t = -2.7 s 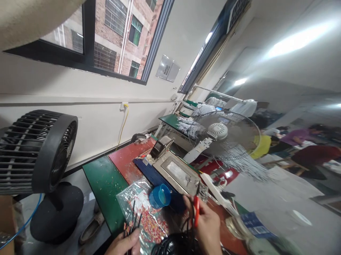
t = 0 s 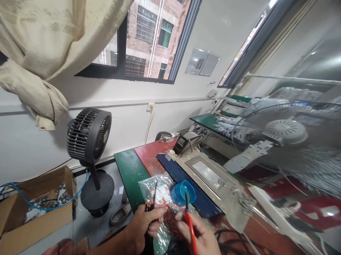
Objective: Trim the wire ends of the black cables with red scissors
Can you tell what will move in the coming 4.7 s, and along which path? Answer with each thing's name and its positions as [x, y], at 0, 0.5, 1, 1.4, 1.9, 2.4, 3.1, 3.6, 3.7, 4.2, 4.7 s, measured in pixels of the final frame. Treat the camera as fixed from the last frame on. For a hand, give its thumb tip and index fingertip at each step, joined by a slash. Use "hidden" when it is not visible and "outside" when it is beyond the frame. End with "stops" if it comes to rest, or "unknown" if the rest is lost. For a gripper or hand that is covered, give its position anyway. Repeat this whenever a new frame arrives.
red-handled scissors: [189, 222] [189, 224] [189, 227] [189, 230] [188, 235] [187, 235] [185, 230] [186, 233] [187, 234] [185, 231] [185, 230]
bundle of black cables: [150, 212] [148, 208] [149, 210] [156, 221] [156, 222] [157, 222] [155, 219] [156, 222] [157, 223] [154, 220] [154, 219]
left hand: [166, 209]/[162, 214] [164, 205]/[159, 208] [164, 207]/[161, 210] [173, 222]/[170, 233] [172, 223]/[169, 238] [172, 222]/[170, 241] [170, 217]/[167, 232] [171, 227]/[169, 240] [171, 229]/[169, 243] [169, 222]/[168, 235] [168, 222]/[167, 228]

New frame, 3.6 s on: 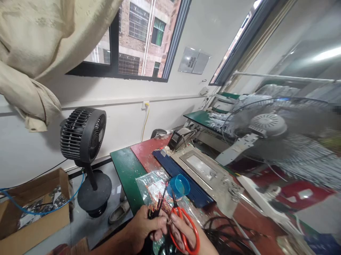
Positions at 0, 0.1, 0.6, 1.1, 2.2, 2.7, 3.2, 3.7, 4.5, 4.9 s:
left hand: [168, 218]/[166, 231] [167, 220]/[166, 233] [166, 214]/[165, 227] [164, 214]/[163, 220] [164, 215]/[163, 219] [163, 213]/[160, 216] [163, 213]/[161, 217] [164, 213]/[161, 219] [164, 213]/[163, 222] [162, 210]/[165, 210]
right hand: [171, 212]/[174, 231] [170, 214]/[173, 233] [170, 213]/[170, 228] [171, 212]/[169, 228] [167, 213]/[169, 230] [165, 216]/[170, 229] [168, 212]/[170, 227] stops

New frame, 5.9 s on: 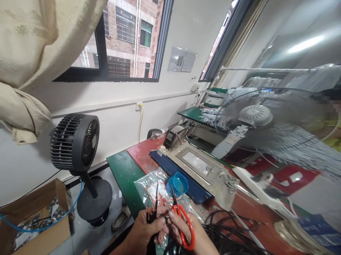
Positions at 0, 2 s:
red-handled scissors: [180, 219] [214, 203]
bundle of black cables: [151, 217] [142, 209]
left hand: [166, 217]/[172, 213] [149, 203]/[157, 212]
right hand: [169, 211]/[167, 223] [194, 193]/[196, 194]

